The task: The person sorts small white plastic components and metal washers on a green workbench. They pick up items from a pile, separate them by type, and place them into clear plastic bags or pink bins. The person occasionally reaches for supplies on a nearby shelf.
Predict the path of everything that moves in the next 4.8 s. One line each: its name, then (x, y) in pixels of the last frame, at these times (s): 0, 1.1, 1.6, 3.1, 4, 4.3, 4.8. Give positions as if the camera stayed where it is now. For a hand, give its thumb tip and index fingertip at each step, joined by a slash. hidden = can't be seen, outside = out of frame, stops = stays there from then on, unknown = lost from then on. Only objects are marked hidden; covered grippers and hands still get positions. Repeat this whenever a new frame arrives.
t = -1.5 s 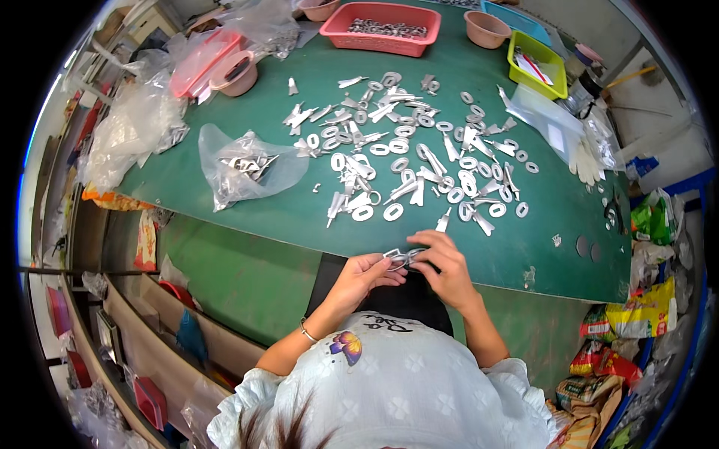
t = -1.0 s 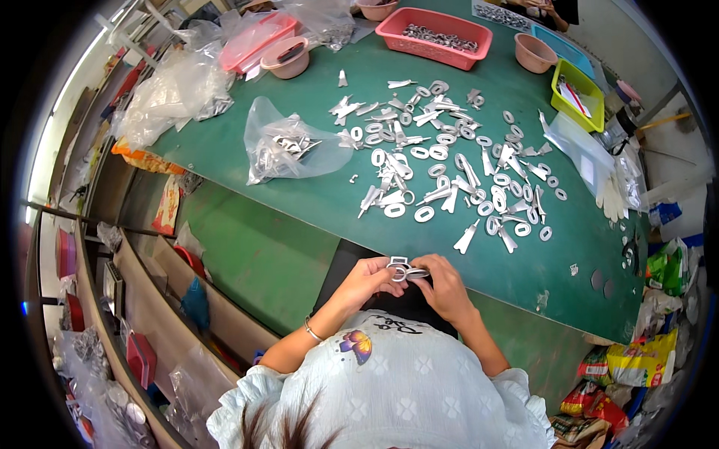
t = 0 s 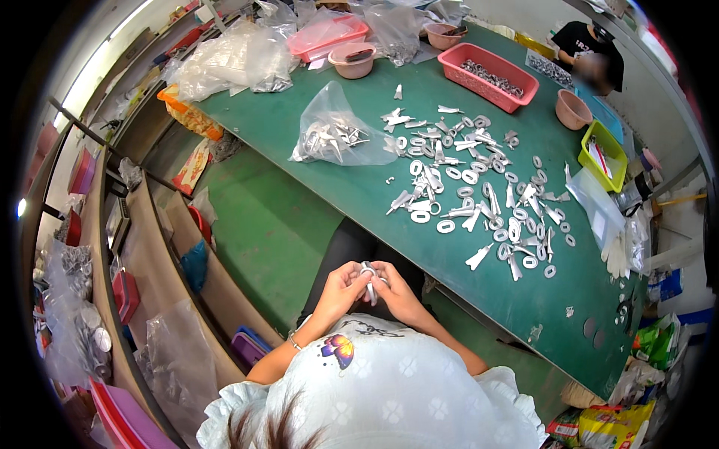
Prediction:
bunch of metal rings and buckles: (368, 281) (280, 255) (227, 265) (89, 260) (53, 303) (56, 305) (62, 309)
left hand: (370, 271)/(371, 277) (274, 254)/(280, 254) (228, 268)/(231, 269) (193, 310)/(194, 306) (207, 316)/(206, 312) stops
right hand: (372, 279)/(369, 268) (281, 262)/(274, 255) (230, 274)/(225, 266) (90, 270)/(97, 269) (55, 300)/(55, 295) (62, 299)/(62, 299) (64, 301)/(67, 297)

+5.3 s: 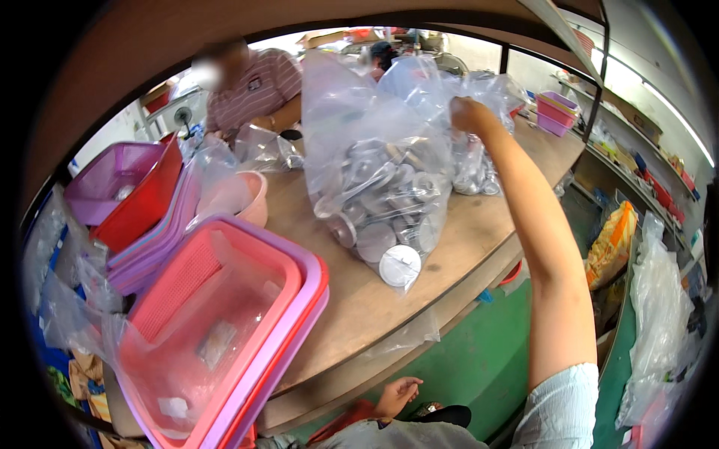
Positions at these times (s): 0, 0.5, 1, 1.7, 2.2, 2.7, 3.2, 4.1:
left hand: (416, 387)/(422, 383) (440, 397)/(446, 394) (456, 425)/(460, 421) outside outside outside outside outside
right hand: (458, 120)/(455, 117) (580, 278)/(579, 272) outside outside outside outside outside unknown

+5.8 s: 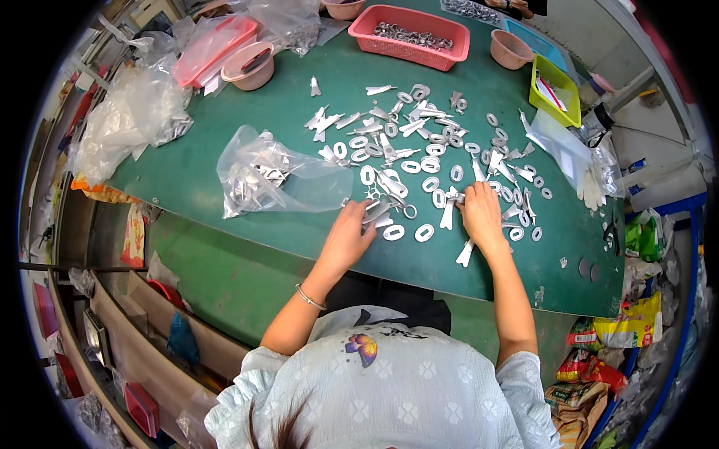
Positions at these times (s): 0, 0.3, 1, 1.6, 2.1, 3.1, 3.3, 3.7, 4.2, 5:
bunch of tapered silver metal pieces: (461, 199) (500, 182) (424, 199) (360, 239) (295, 279) hidden hidden hidden (323, 291) (466, 214)
left hand: (373, 225)/(370, 205) (379, 229)/(380, 208) (376, 225)/(375, 205) (388, 228)/(386, 214) (212, 347)/(211, 338) unknown
right hand: (462, 203)/(469, 197) (491, 183)/(495, 185) (412, 204)/(420, 196) (398, 206)/(403, 215) (284, 289)/(286, 292) (345, 259)/(335, 248) (342, 257)/(337, 244) (339, 263)/(340, 253) (314, 302)/(324, 304) (454, 215)/(462, 212)

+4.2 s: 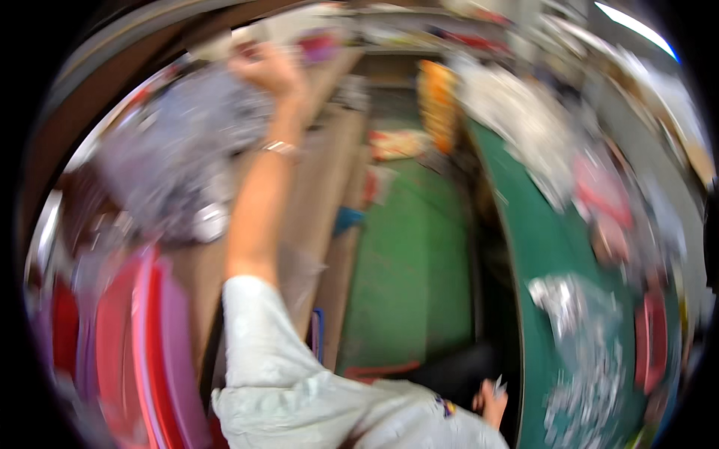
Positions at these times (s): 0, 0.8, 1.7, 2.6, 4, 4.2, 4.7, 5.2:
bunch of tapered silver metal pieces: (499, 387) (562, 446) outside (537, 427) (533, 419) (535, 416) (534, 423) (532, 427)
tiny curved metal scrap: hidden hidden hidden hidden hidden (573, 414) outside outside
left hand: (259, 44)/(246, 39) (538, 401)/(560, 385) (554, 390)/(568, 385) (551, 407)/(550, 425) (541, 425)/(539, 427) (542, 422)/(540, 425) (542, 429)/(540, 430) (538, 433)/(537, 434)
right hand: (486, 384)/(484, 391) (561, 440)/(561, 443) outside/(565, 440) outside/(559, 448) (556, 405)/(565, 404) (562, 418)/(570, 414) outside/(561, 448) outside

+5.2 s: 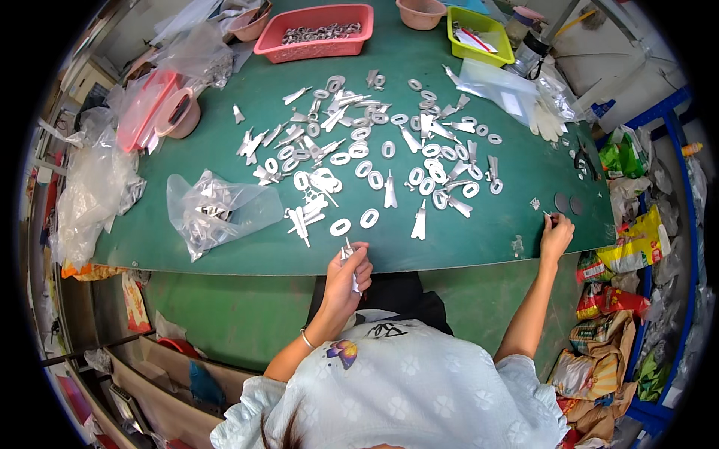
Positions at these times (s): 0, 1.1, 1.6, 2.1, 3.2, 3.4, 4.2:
bunch of tapered silver metal pieces: (349, 262) (366, 255) (396, 237) (404, 224) (400, 186) (395, 182) (408, 182)
left hand: (363, 250)/(367, 247) (360, 239)/(379, 217) (388, 213)/(401, 199) (404, 205)/(414, 200) (393, 162)/(403, 164) (395, 164)/(399, 160) (412, 167)/(410, 161)
right hand: (549, 217)/(557, 217) (481, 170)/(489, 174) (427, 220)/(432, 217) (484, 165)/(491, 162) (421, 182)/(419, 173) (444, 160)/(439, 149) (443, 146)/(445, 129)

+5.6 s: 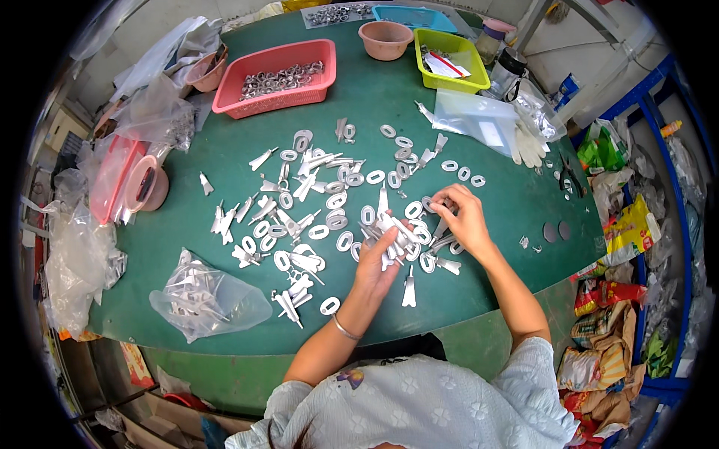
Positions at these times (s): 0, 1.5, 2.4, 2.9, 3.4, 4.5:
bunch of tapered silver metal pieces: (391, 238) (393, 241) (407, 244) (409, 244) (409, 247) (423, 277)
empty clear zip bag: (476, 119) (476, 119) (478, 115) (472, 127) (530, 102) (391, 252)
empty clear zip bag: hidden hidden (474, 118) (468, 129) (469, 138) (469, 138)
left hand: (393, 230)/(389, 214) (392, 232)/(391, 215) (406, 241)/(407, 221) (407, 239)/(407, 219) (408, 242)/(410, 222) (424, 292)/(411, 266)
right hand: (435, 209)/(438, 203) (432, 177)/(434, 162) (480, 126)/(484, 125) (483, 121)/(491, 129) (559, 95)/(562, 88) (433, 271)/(403, 262)

